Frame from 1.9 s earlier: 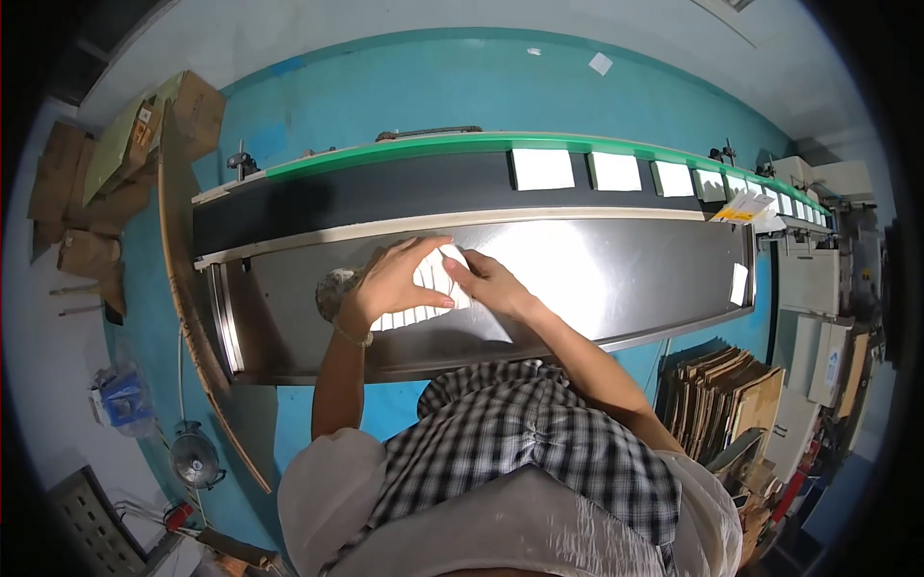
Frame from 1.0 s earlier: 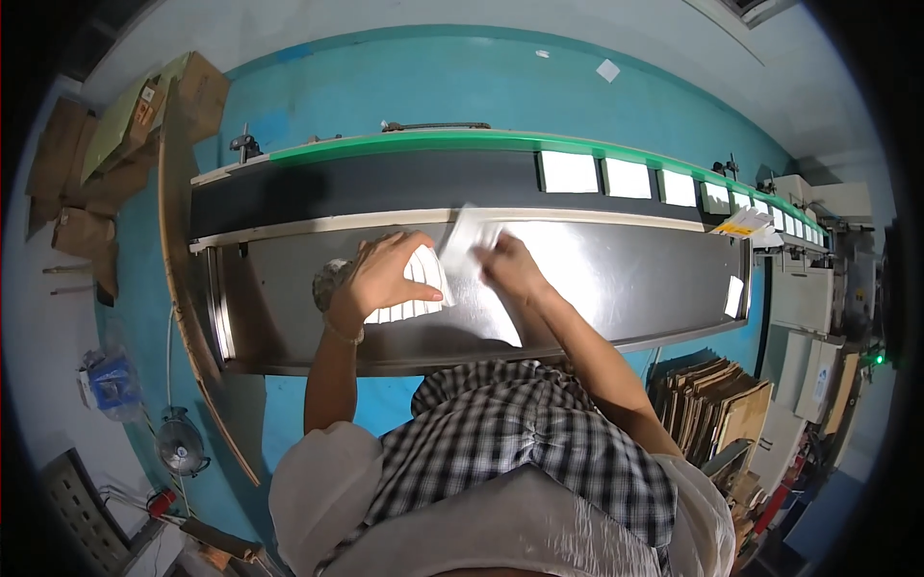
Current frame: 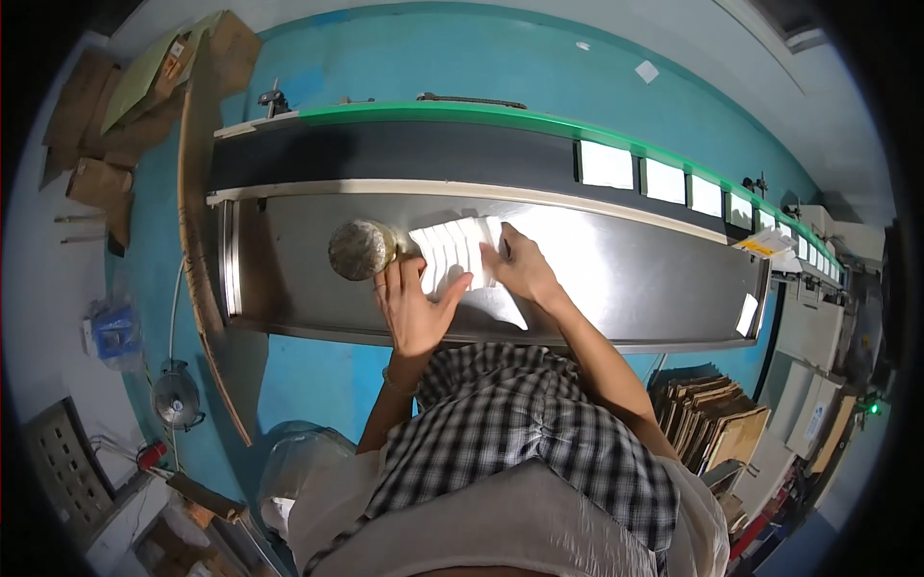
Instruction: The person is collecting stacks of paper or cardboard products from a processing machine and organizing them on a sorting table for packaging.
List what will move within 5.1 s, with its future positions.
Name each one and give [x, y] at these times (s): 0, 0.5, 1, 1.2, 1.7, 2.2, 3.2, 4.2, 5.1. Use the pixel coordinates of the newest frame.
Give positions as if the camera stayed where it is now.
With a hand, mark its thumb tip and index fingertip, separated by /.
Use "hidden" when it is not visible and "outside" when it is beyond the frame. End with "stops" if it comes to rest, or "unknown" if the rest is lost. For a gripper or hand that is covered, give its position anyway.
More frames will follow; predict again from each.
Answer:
short stack of white folded tissues: [448, 255] [494, 245] [489, 238] [508, 237] [492, 240] [491, 234] [521, 239] [525, 243] [610, 179]
white folded tissue bundle: [491, 242] [635, 171] [635, 171] [635, 171] [635, 171] [635, 171] hidden hidden hidden
white folded tissue bundle: hidden hidden [508, 225] [570, 163] [570, 163] [570, 163] [570, 163] hidden hidden
white folded tissue bundle: hidden hidden hidden hidden [497, 235] [564, 157] [564, 157] hidden hidden
white folded tissue bundle: hidden hidden hidden hidden hidden hidden [563, 192] [711, 199] [711, 199]
white folded tissue bundle: hidden hidden hidden hidden hidden hidden hidden [531, 239] [675, 197]
left hand: [464, 279]/[418, 256] [482, 249]/[423, 212] [487, 256]/[428, 203] [489, 243]/[445, 207] [496, 262]/[439, 208] [486, 254]/[443, 208] [515, 255]/[476, 212] [511, 252]/[484, 211] [534, 206]/[521, 164]
right hand: [478, 247]/[488, 238] [529, 198]/[519, 214] [516, 221]/[512, 221] [533, 195]/[523, 202] [490, 233]/[485, 247] [590, 195]/[601, 197] [563, 201]/[555, 210] [514, 231]/[499, 249] [569, 253]/[549, 252]

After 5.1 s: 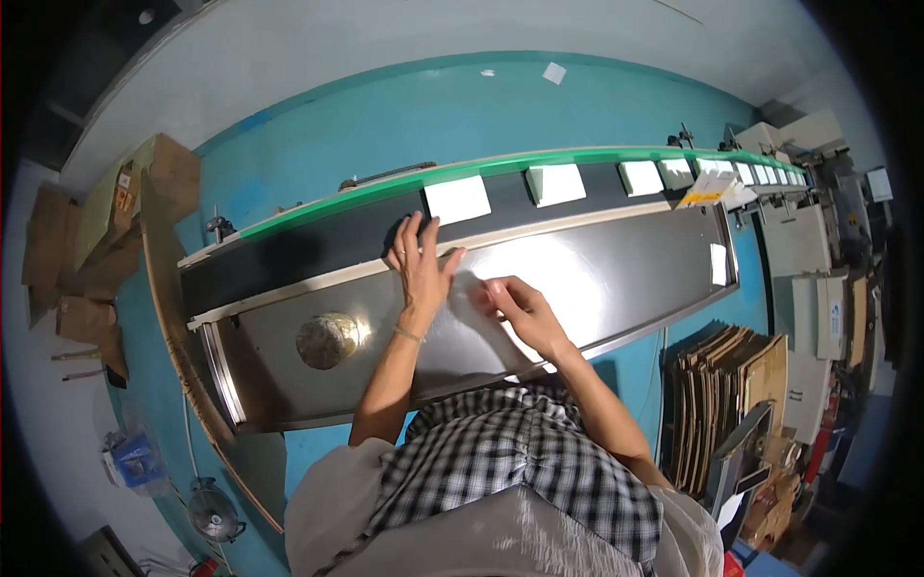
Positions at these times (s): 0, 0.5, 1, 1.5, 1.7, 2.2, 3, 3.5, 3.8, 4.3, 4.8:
left hand: [461, 254]/[436, 222] [477, 362]/[472, 342] [482, 453]/[474, 438] [427, 503]/[406, 499] [362, 568]/[345, 570] outside outside outside outside outside outside
right hand: [493, 288]/[481, 292] outside outside outside outside outside outside outside outside outside outside

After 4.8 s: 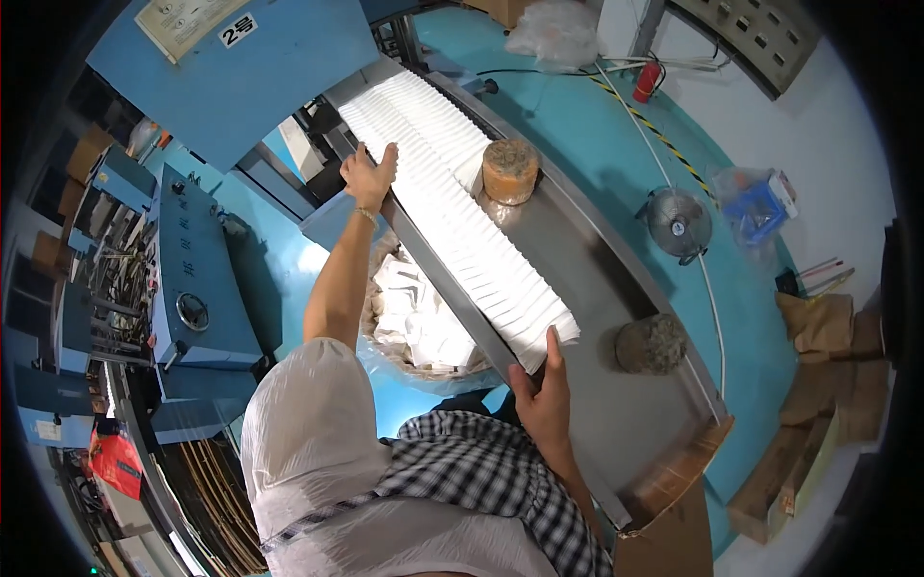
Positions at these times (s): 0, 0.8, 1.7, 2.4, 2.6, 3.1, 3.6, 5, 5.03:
long row of white folded tissues: [479, 252] [479, 252] [479, 231] [587, 405] [579, 401] [566, 395] [531, 357] [600, 421] [601, 422]
gray tape-wrapped cylinder weight: [650, 345] [650, 345] [650, 345] [650, 345] [645, 338] [618, 307] [482, 236] [412, 161] [412, 161]
left hand: [396, 150]/[360, 147] [405, 152]/[375, 151] [426, 151]/[396, 142] [552, 311]/[541, 276] [545, 341]/[545, 293] [552, 370]/[552, 307] [552, 379]/[553, 316] [536, 398]/[578, 340] [541, 399]/[581, 342]
right hand: [514, 369]/[554, 330] [520, 352]/[561, 320] [520, 302]/[563, 272] [651, 446]/[675, 421] [642, 347]/[686, 318] [604, 308]/[627, 263] [455, 253]/[464, 225] [614, 494]/[678, 474] [607, 489]/[669, 465]

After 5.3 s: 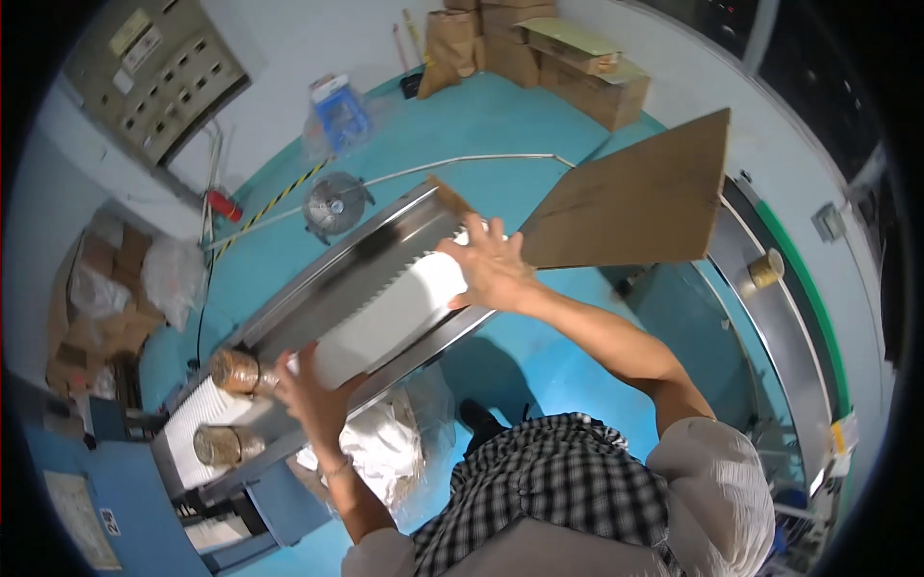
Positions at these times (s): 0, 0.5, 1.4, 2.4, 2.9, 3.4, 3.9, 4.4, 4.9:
long row of white folded tissues: [393, 314] [705, 270] [784, 365] [791, 335] [794, 338] [794, 334] [794, 331] stops
white folded tissue bundle: hidden hidden hidden [851, 355] [855, 361] [872, 367] stops
left hand: [354, 385]/[309, 350] [612, 283]/[630, 221] [781, 331]/[785, 297] [810, 366]/[820, 350] [809, 385]/[811, 372] [807, 382]/[811, 368] [807, 378]/[810, 364] [806, 373]/[808, 360] [805, 371]/[806, 358]
right hand: [457, 307]/[438, 254] [738, 310]/[767, 274] [794, 405]/[806, 403] [816, 378]/[801, 387] [811, 383]/[800, 387] [810, 375]/[802, 378] stops

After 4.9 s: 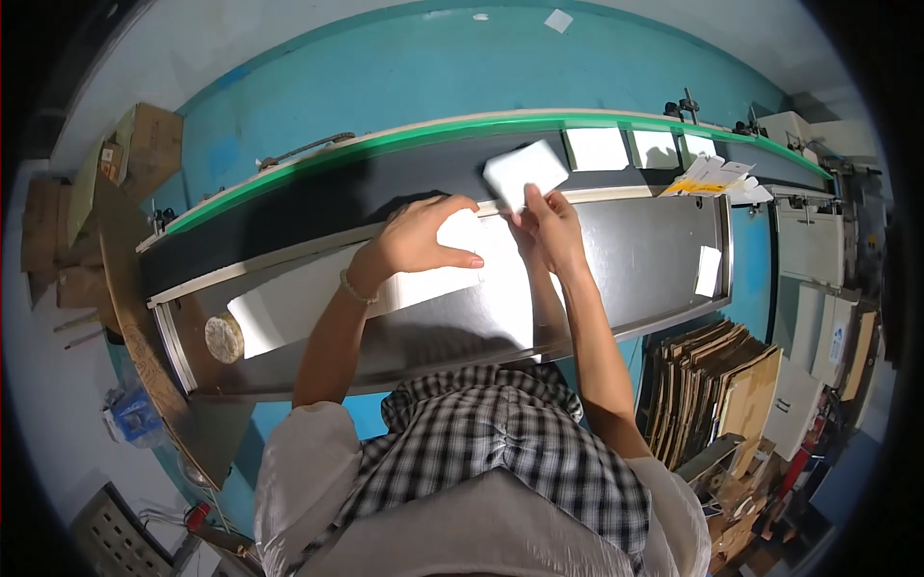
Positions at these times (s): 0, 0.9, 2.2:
long row of white folded tissues: [354, 284] [349, 287] [336, 294]
white folded tissue bundle: [525, 173] [620, 147] hidden
white folded tissue bundle: hidden [477, 239] [656, 146]
left hand: [475, 266]/[471, 213] [456, 269]/[453, 207] [442, 271]/[435, 219]
right hand: [522, 194]/[518, 199] [477, 225]/[473, 238] [484, 189]/[481, 198]

